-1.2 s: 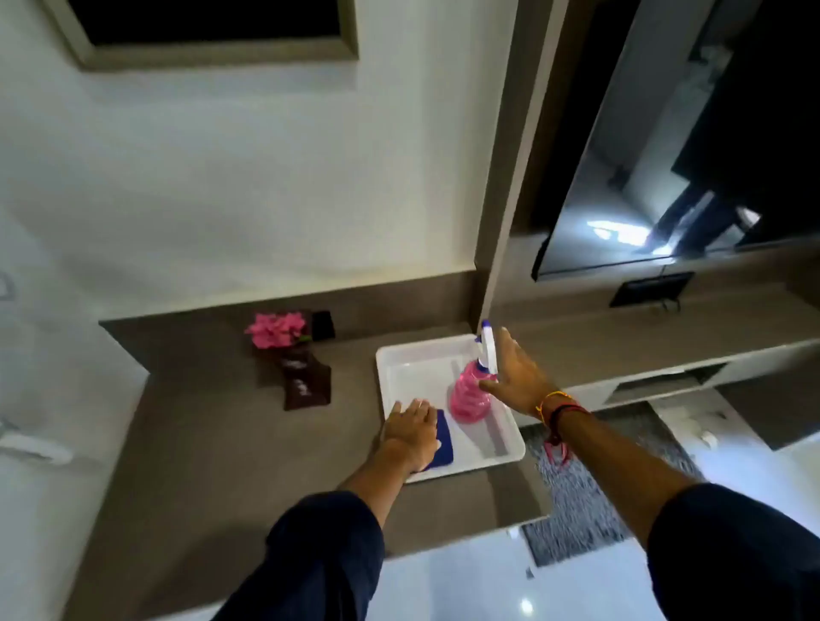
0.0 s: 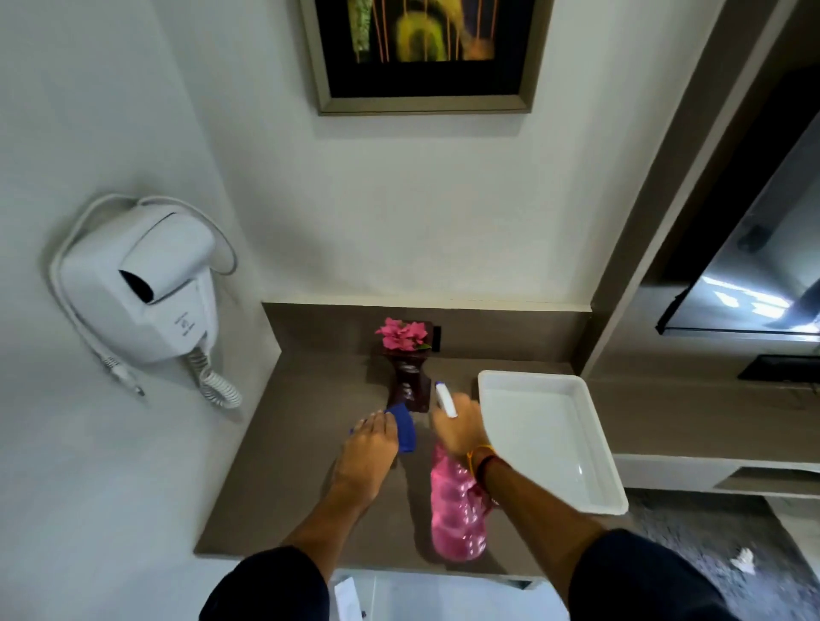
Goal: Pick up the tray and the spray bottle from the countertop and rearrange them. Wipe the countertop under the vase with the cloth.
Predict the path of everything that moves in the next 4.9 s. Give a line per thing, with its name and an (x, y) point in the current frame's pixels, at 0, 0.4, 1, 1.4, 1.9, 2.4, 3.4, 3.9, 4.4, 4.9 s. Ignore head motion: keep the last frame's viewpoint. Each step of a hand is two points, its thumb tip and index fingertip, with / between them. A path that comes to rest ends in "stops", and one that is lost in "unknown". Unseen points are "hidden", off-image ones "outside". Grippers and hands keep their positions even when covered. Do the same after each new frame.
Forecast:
pink spray bottle: (456, 493) (438, 498) (555, 425) (557, 428) (555, 436) stops
blue cloth: (398, 428) (382, 444) (469, 428) (472, 417) (428, 404) (381, 408) (411, 384) (393, 378) (411, 417) (389, 388)
left hand: (380, 448)/(386, 414) (367, 467)/(368, 439) (449, 445)/(458, 409) (455, 432)/(460, 400) (409, 419)/(414, 386) (370, 435)/(366, 405) (432, 399)/(407, 386) (399, 391)/(381, 381) (423, 437)/(418, 415) (391, 401)/(379, 378)
right hand: (437, 412)/(437, 417) (422, 419)/(421, 422) (552, 377)/(562, 368) (559, 423)/(583, 356) (456, 359)/(460, 316) (413, 353)/(422, 316) (414, 357)/(430, 320) stops

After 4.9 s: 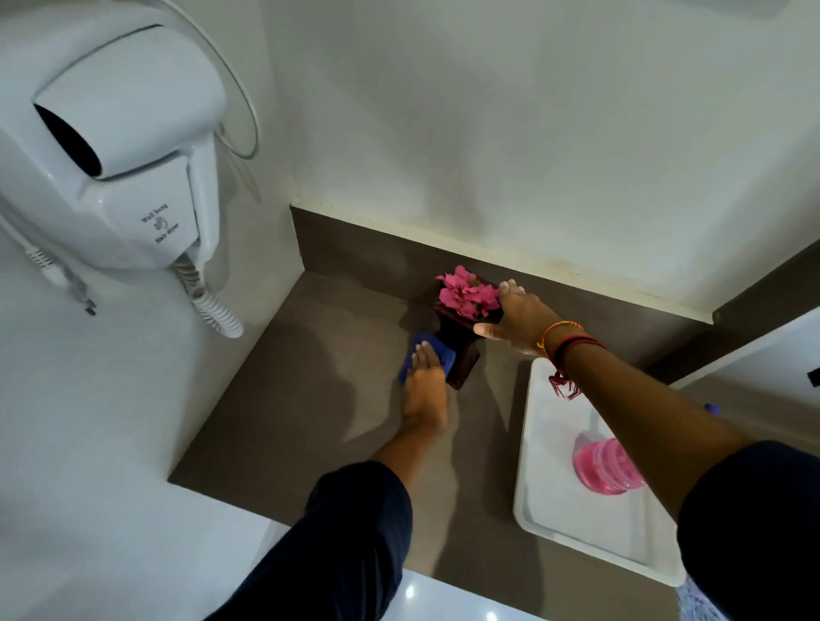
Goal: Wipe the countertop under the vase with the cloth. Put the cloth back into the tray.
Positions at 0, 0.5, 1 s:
blue cloth: (428, 355) (434, 386) (495, 423)
left hand: (427, 371)/(419, 340) (446, 408)/(447, 382) (482, 441)/(505, 407)
right hand: (475, 327)/(507, 281) (476, 327)/(505, 282) (546, 398)/(540, 426)

